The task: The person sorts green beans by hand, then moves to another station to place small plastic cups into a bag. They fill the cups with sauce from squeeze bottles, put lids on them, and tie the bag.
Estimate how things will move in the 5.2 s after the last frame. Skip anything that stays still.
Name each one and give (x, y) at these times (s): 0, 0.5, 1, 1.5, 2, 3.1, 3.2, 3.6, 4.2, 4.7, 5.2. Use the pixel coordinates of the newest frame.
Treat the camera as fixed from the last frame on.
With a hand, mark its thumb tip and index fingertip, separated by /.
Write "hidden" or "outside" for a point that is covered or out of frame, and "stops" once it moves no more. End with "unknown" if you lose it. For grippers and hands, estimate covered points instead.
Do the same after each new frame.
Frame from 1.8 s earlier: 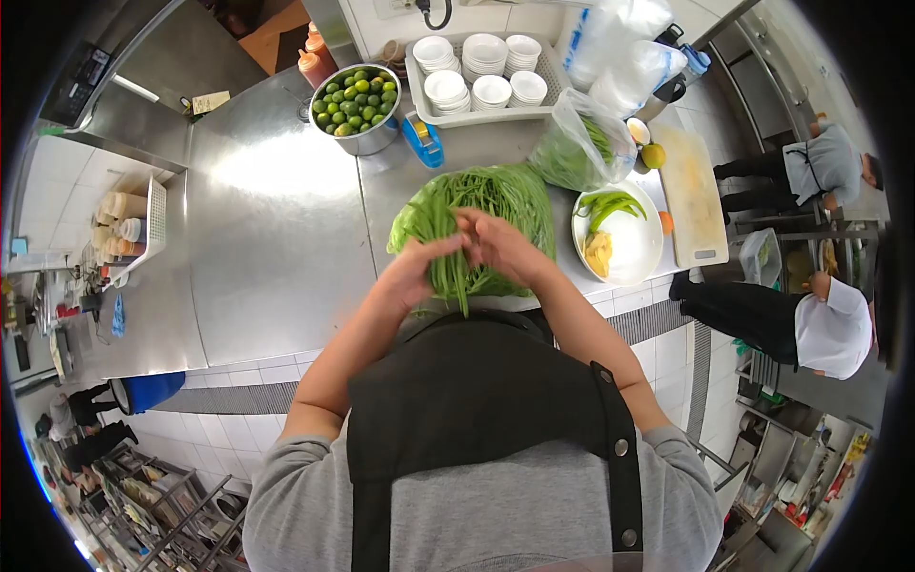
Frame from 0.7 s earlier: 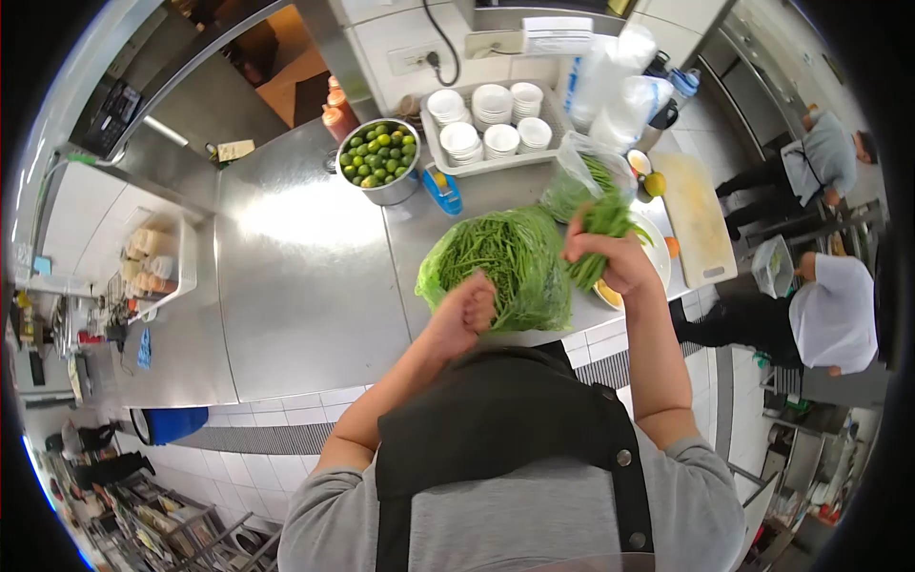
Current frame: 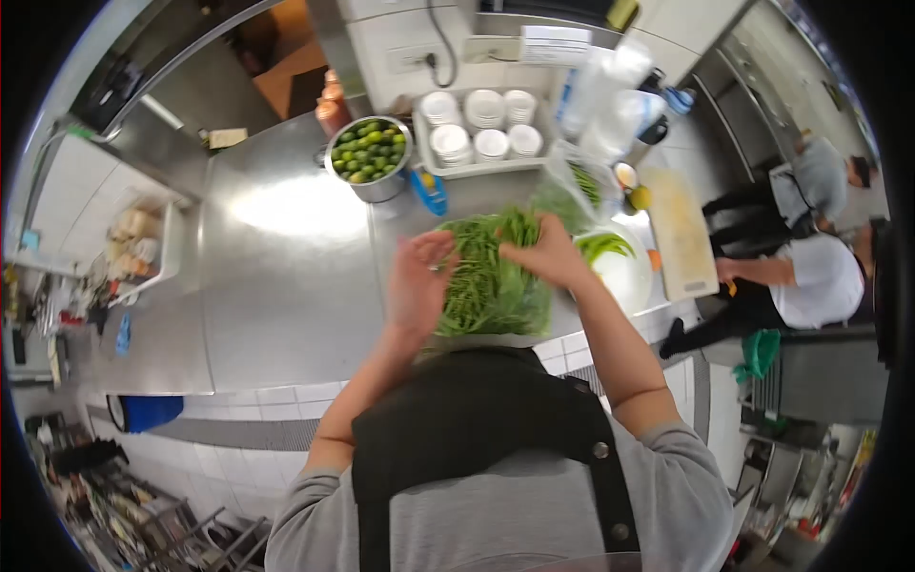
large bunch of green beans: (520, 235) (583, 171) (552, 183) (572, 186) hidden hidden hidden hidden hidden hidden hidden
left hand: (401, 238)/(435, 236) (376, 274)/(394, 272) (388, 274)/(400, 274) (370, 273)/(378, 273) (449, 370)/(449, 342) (644, 345)/(639, 341) (660, 337)/(654, 333) (701, 262)/(699, 259) (715, 198)/(713, 199) (672, 121)/(668, 121) (643, 171)/(639, 179)
right hand: (503, 253)/(506, 231) (580, 184)/(582, 165) (552, 197)/(543, 167) (601, 216)/(602, 199) (722, 377)/(724, 370) (720, 414)/(719, 418) (725, 406)/(724, 408) (771, 292)/(770, 292) (739, 207)/(739, 209) (714, 147)/(715, 150) (659, 94)/(656, 95)

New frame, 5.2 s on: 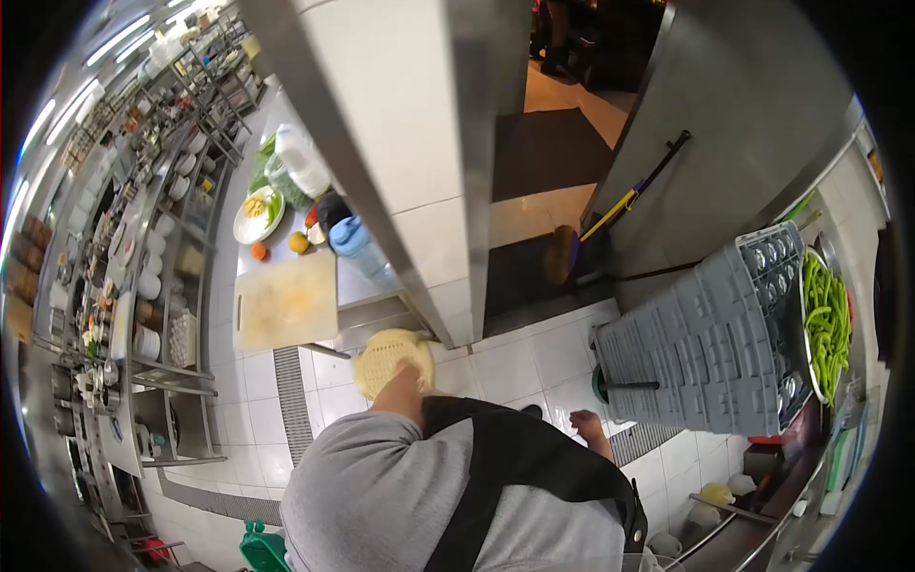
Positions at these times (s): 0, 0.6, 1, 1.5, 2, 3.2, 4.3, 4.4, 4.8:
left hand: (424, 370)/(417, 367) (514, 355)/(507, 351) (734, 204)/(745, 219) (801, 178)/(815, 170) (823, 211)/(833, 185) unknown
right hand: (568, 417)/(568, 414) (614, 411)/(615, 411) (596, 325)/(599, 326) (611, 304)/(614, 304) (601, 288)/(602, 290) (671, 465)/(669, 468) (700, 445)/(700, 442) (706, 442)/(705, 441) (702, 453)/(706, 455)

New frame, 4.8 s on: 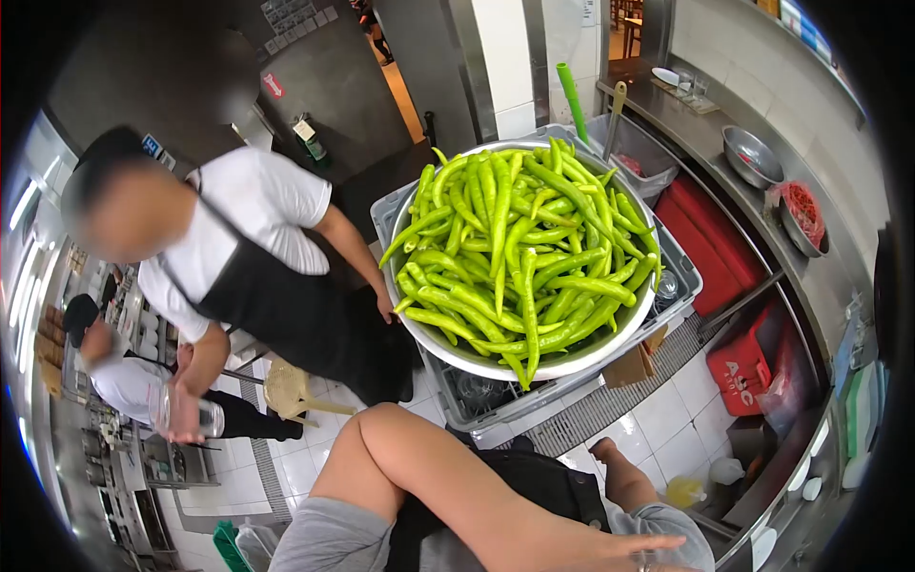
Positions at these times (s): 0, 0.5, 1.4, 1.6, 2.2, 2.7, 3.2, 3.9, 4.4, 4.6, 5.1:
left hand: outside outside outside (315, 564)/outside (183, 459)/(198, 469) (137, 369)/(143, 365) (156, 433)/(161, 429) (103, 473)/(101, 467) (93, 465)/(86, 463) (90, 465)/(81, 461) (118, 435)/(119, 434)
right hand: (584, 450)/(592, 453) (579, 439)/(584, 438) (567, 434)/(574, 430) (572, 438)/(572, 435) (451, 418)/(455, 417) (375, 348)/(379, 348) (320, 351)/(322, 349) (282, 403)/(286, 397) (232, 439)/(236, 435) (219, 445)/(223, 441) (193, 439)/(196, 437)

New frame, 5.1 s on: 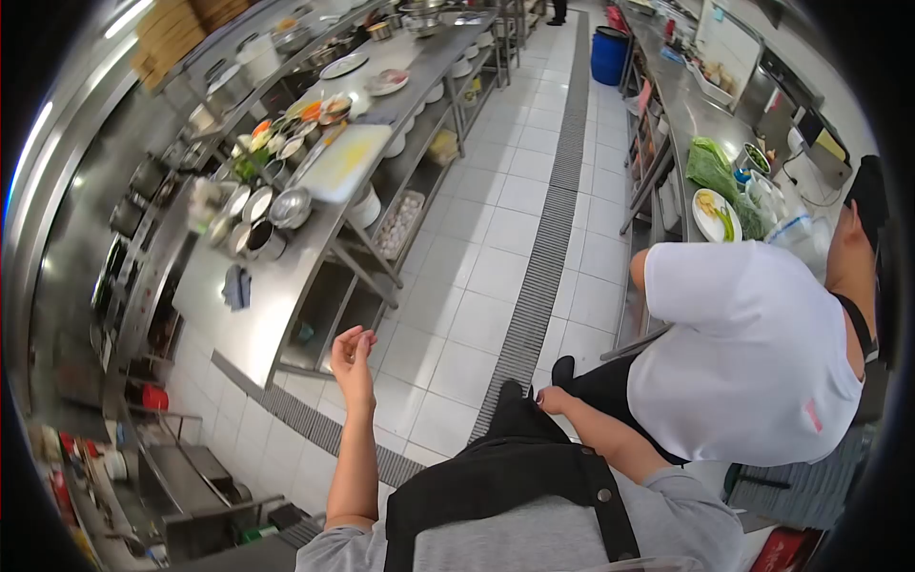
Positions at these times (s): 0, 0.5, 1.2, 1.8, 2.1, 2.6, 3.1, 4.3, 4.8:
left hand: (361, 334)/(360, 326) (447, 305)/(442, 309) (481, 132)/(479, 135) (639, 127)/(639, 133) (670, 123)/(671, 129) (720, 124)/(722, 129) (720, 143)/(718, 145) (728, 153)/(728, 156) (731, 164)/(732, 165)
right hand: (538, 408)/(539, 404) (542, 261)/(543, 264) (593, 272)/(597, 275) (691, 147)/(692, 151) (722, 155)/(723, 156) (731, 136)/(731, 138) (730, 152)/(729, 154) (725, 148)/(722, 153) (717, 145)/(716, 151)

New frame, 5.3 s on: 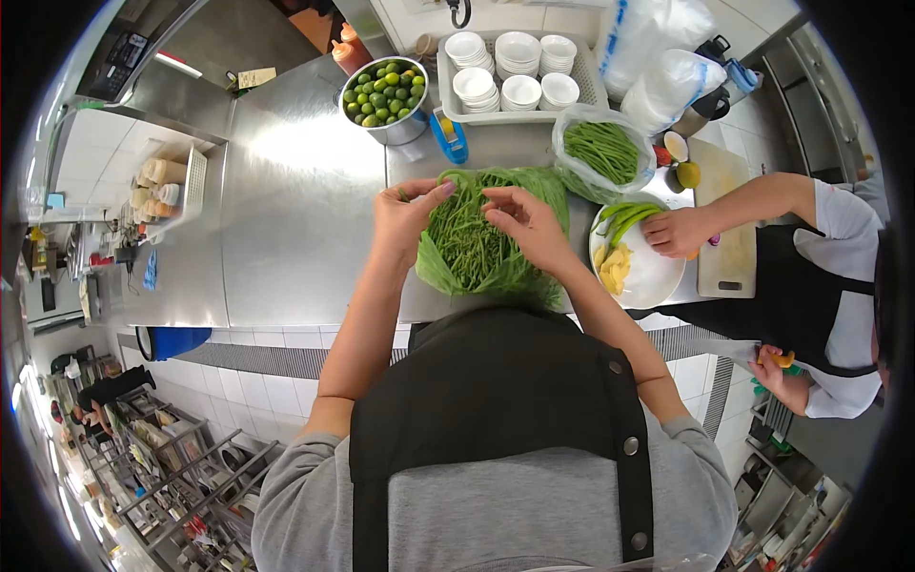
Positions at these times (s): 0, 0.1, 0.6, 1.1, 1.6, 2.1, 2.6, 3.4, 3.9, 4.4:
small bunch of green beans: (460, 186) (464, 189) (484, 225) (499, 222) (470, 208) (436, 189) (437, 195) (451, 231) (461, 214) (450, 220)
left hand: (450, 186)/(444, 189) (452, 189)/(447, 190) (478, 228)/(472, 214) (489, 222)/(489, 217) (474, 202)/(475, 197) (452, 180)/(456, 189) (430, 179)/(447, 183) (459, 215)/(471, 206) (490, 212)/(493, 209) (459, 193)/(472, 195)
right hand: (489, 215)/(488, 199) (482, 217)/(478, 207) (501, 227)/(505, 222) (515, 229)/(515, 235) (487, 224)/(486, 227) (475, 229)/(477, 231) (523, 204)/(515, 187) (511, 212)/(521, 208) (495, 204)/(504, 202) (500, 233)/(507, 222)

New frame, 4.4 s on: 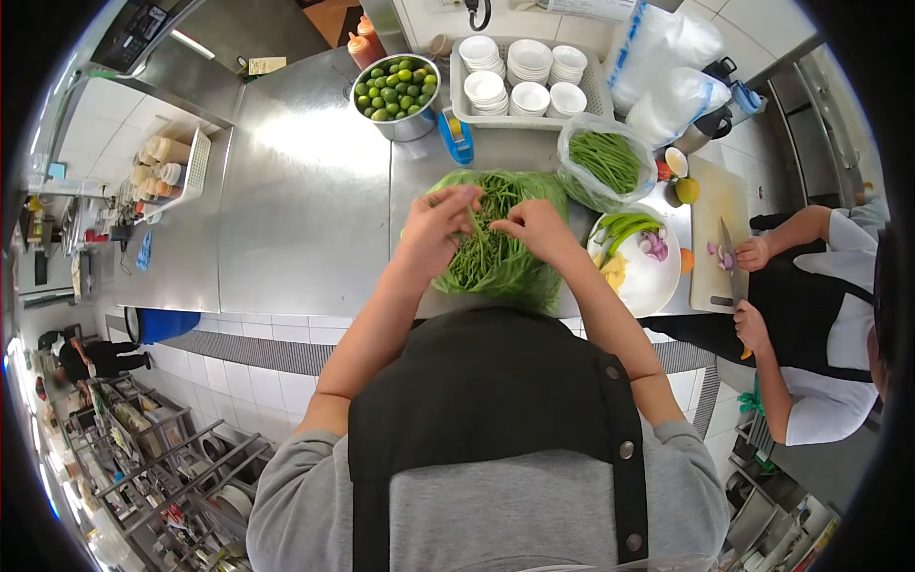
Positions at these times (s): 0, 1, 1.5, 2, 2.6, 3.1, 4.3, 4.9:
small bunch of green beans: (455, 214) (429, 208) (442, 224) (472, 206) (427, 183) (407, 187) (428, 201) (417, 196)
left hand: (466, 189)/(478, 192) (429, 182)/(440, 178) (454, 204)/(463, 197) (490, 210)/(490, 197) (447, 185)/(447, 172) (421, 173)/(426, 179) (463, 194)/(462, 191) (443, 185)/(440, 186)
right hand: (501, 233)/(508, 224) (472, 260)/(484, 257) (518, 195)/(522, 195) (506, 204)/(512, 203) (484, 212)/(489, 209) (507, 189)/(509, 186) (491, 224)/(503, 227) (493, 222)/(496, 233)

